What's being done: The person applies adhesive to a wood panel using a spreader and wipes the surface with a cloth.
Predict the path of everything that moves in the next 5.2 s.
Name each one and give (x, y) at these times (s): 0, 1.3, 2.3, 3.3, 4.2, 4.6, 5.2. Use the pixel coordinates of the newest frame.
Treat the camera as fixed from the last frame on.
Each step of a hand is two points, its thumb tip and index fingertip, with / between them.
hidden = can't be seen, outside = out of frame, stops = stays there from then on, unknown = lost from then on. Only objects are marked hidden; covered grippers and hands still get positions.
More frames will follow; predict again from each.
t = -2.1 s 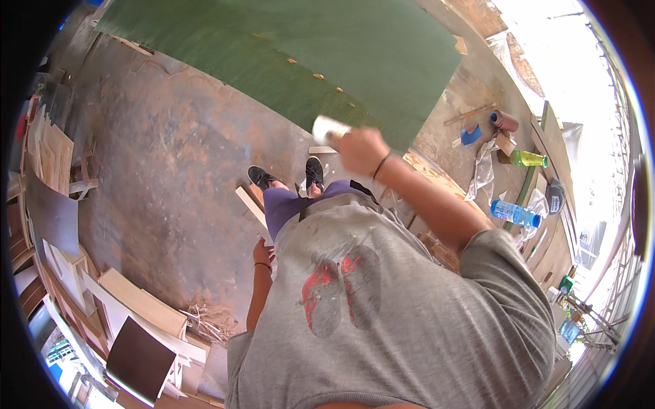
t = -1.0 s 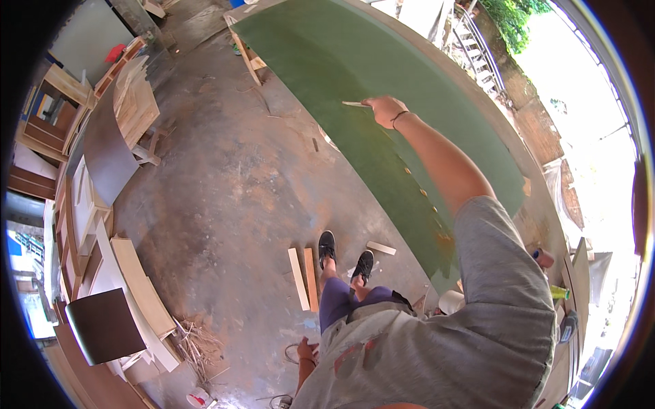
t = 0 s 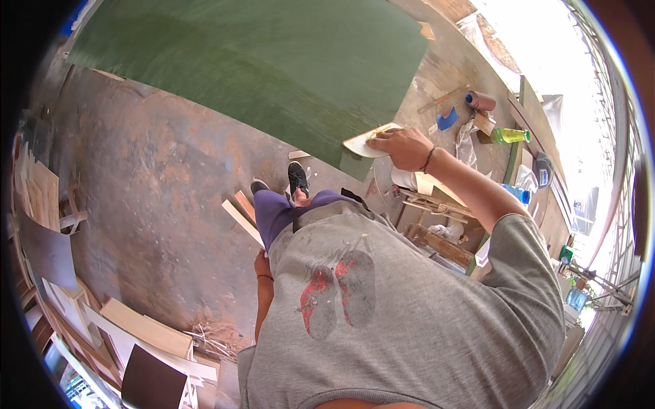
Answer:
white glue spreader: (368, 141) (315, 119) (335, 107) (176, 24) (179, 31) (126, 17) (126, 28)
left hand: (263, 249)/(264, 248) (253, 281)/(258, 280) (167, 208)/(174, 211) (120, 184)/(127, 188) (122, 165)/(126, 167) (93, 157)/(100, 161) (89, 138)/(97, 143)
right hand: (391, 150)/(368, 143) (332, 131)/(326, 116) (353, 127)/(329, 118) (176, 12)/(181, 11) (179, 26)/(183, 23) (122, 13)/(128, 12) (120, 40)/(124, 39)

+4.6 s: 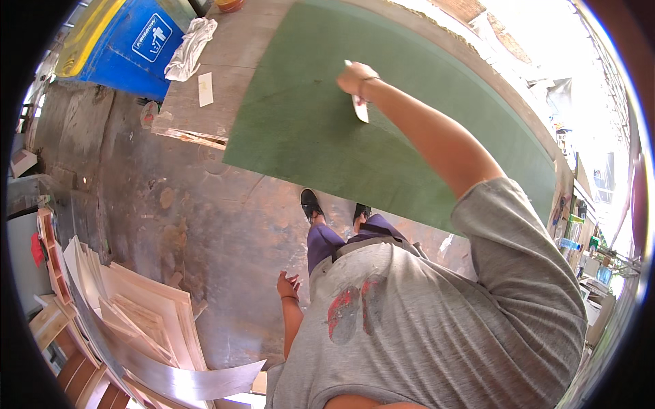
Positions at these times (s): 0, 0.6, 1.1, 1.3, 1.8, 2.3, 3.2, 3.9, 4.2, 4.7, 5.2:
white glue spreader: (359, 104) (395, 142) (355, 210) (364, 183) (455, 185) (502, 228) (493, 257) (506, 260) (516, 264) (514, 293) (413, 362)
dark green glue-coated panel: (394, 128) (394, 128) (394, 128) (394, 128) (412, 140) (456, 155) (468, 180) (484, 298) (424, 375) outside outside
left hand: (282, 271)/(287, 270) (266, 251)/(271, 251) (254, 181)/(269, 181) (249, 170)/(270, 167) (248, 170)/(271, 171) (246, 165)/(271, 144) (257, 222)/(271, 180) (281, 393)/(270, 353) outside/(252, 397) outside outside
right hand: (348, 94)/(351, 93) (408, 168)/(398, 160) (326, 224)/(324, 220) (384, 214)/(374, 200) (468, 195)/(463, 181) (512, 241)/(508, 226) (498, 268)/(495, 256) (509, 270)/(509, 257) (516, 275)/(518, 263) (514, 304)/(515, 285) (425, 370)/(410, 354)

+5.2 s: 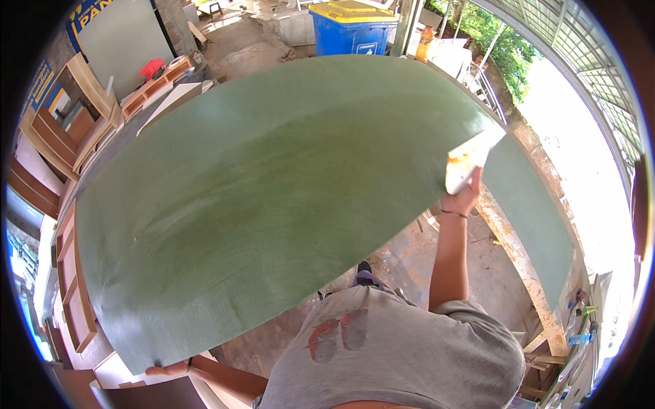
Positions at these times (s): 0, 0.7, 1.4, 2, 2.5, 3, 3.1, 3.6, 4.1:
white glue spreader: (471, 160) (352, 18) outside (378, 6) (397, 18) (403, 18) (401, 17) (360, 26) (351, 60)
dark green glue-coated panel: (276, 189) (272, 36) (259, 27) outside (327, 12) (319, 20) (315, 21) (325, 15) (325, 15)
left hand: (148, 370)/(137, 350) (153, 287)/(138, 281) unknown
right hand: (481, 166)/(469, 153) (373, 17)/(358, 10) outside (385, 7)/(381, 5) (402, 19)/(400, 19) (408, 18)/(408, 19) (406, 17)/(406, 18) (371, 24)/(367, 25) (355, 61)/(356, 63)

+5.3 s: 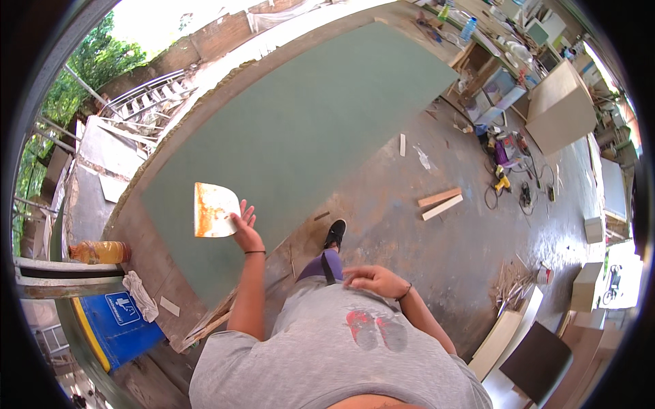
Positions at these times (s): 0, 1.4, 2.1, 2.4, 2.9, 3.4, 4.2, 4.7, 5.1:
white glue spreader: (216, 210) (307, 150) (441, 171) (448, 152) (433, 124) (435, 108) (464, 220) (443, 256) (425, 256)
pale green matte panel: (302, 143) (357, 91) (374, 80) stops
blue wiping pad: (434, 37) (434, 37) (434, 37) (434, 37) (434, 37) (434, 37) (419, 31) (381, 109) (457, 51)
left hand: (230, 213)/(235, 203) (325, 149)/(317, 152) (443, 151)/(429, 165) (451, 138)/(437, 150) (441, 118)/(426, 123) (446, 106)/(432, 111) (464, 210)/(460, 215) (447, 247)/(443, 248) (428, 249)/(427, 246)
right hand: (359, 278)/(351, 267) (442, 86)/(442, 77) (374, 35)/(365, 28) (373, 33)/(367, 29) (407, 26)/(402, 18) (445, 32)/(442, 29) (422, 36)/(419, 34) (398, 110)/(386, 107) (454, 62)/(449, 51)

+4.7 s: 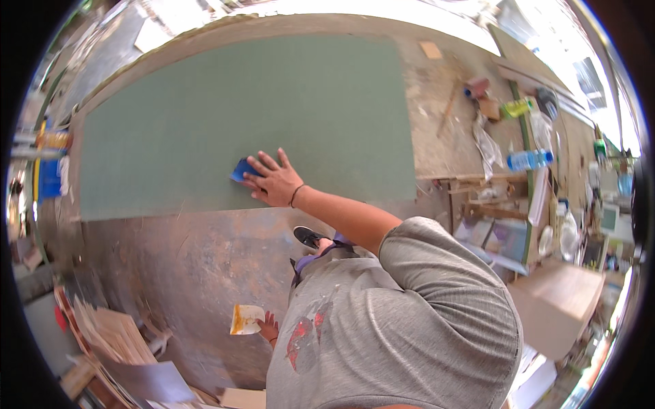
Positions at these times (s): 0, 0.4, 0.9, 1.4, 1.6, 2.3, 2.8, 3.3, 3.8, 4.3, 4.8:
white glue spreader: (247, 319) (237, 304) (215, 294) (242, 328) (239, 321) (246, 325) (254, 332) (312, 344) (251, 342) (272, 354) (244, 329)
blue wiping pad: (244, 171) (458, 179) (277, 160) (367, 85) (289, 119) (406, 29) (220, 222) (361, 55) (170, 226) (138, 215) (156, 155)
left hand: (253, 319)/(260, 314) (241, 303)/(251, 299) (222, 295)/(234, 290) (236, 316)/(248, 312) (234, 314)/(246, 310) (256, 316)/(269, 310) (264, 329)/(270, 326) (315, 339)/(320, 336) (258, 339)/(265, 336) (276, 349)/(282, 347) (247, 329)/(256, 327)
right hand: (262, 186)/(254, 172) (437, 186)/(446, 166) (284, 182)/(283, 167) (357, 107)/(360, 95) (310, 130)/(303, 118) (395, 39)/(400, 24) (246, 220)/(237, 216) (337, 61)/(347, 48) (201, 241)/(191, 233) (150, 225)/(144, 219) (404, 117)/(417, 105)

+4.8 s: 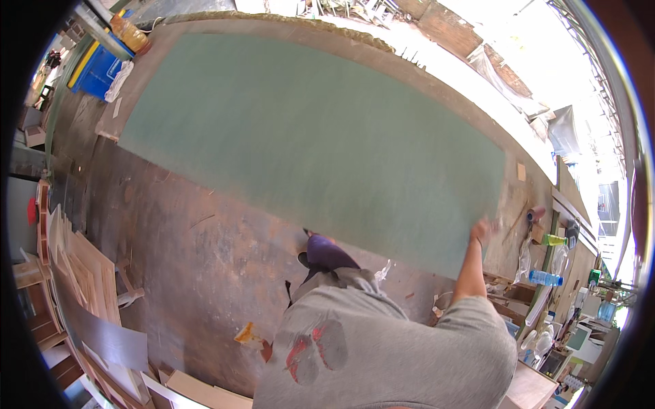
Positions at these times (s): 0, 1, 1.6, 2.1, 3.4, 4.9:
white glue spreader: (249, 335) (253, 352) (256, 352) (202, 335) (194, 345) (154, 294)
blue wiping pad: (287, 141) (383, 76) (399, 100) (148, 231) (200, 70) (372, 184)
left hand: (254, 338)/(260, 337) (260, 351)/(267, 352) (262, 353)/(269, 351) (209, 336)/(217, 334) (196, 344)/(210, 346) (155, 293)/(166, 295)
right hand: (482, 216)/(495, 211) (359, 83)/(371, 71) (393, 108)/(396, 95) (157, 239)/(145, 233) (208, 93)/(200, 80) (355, 186)/(373, 180)

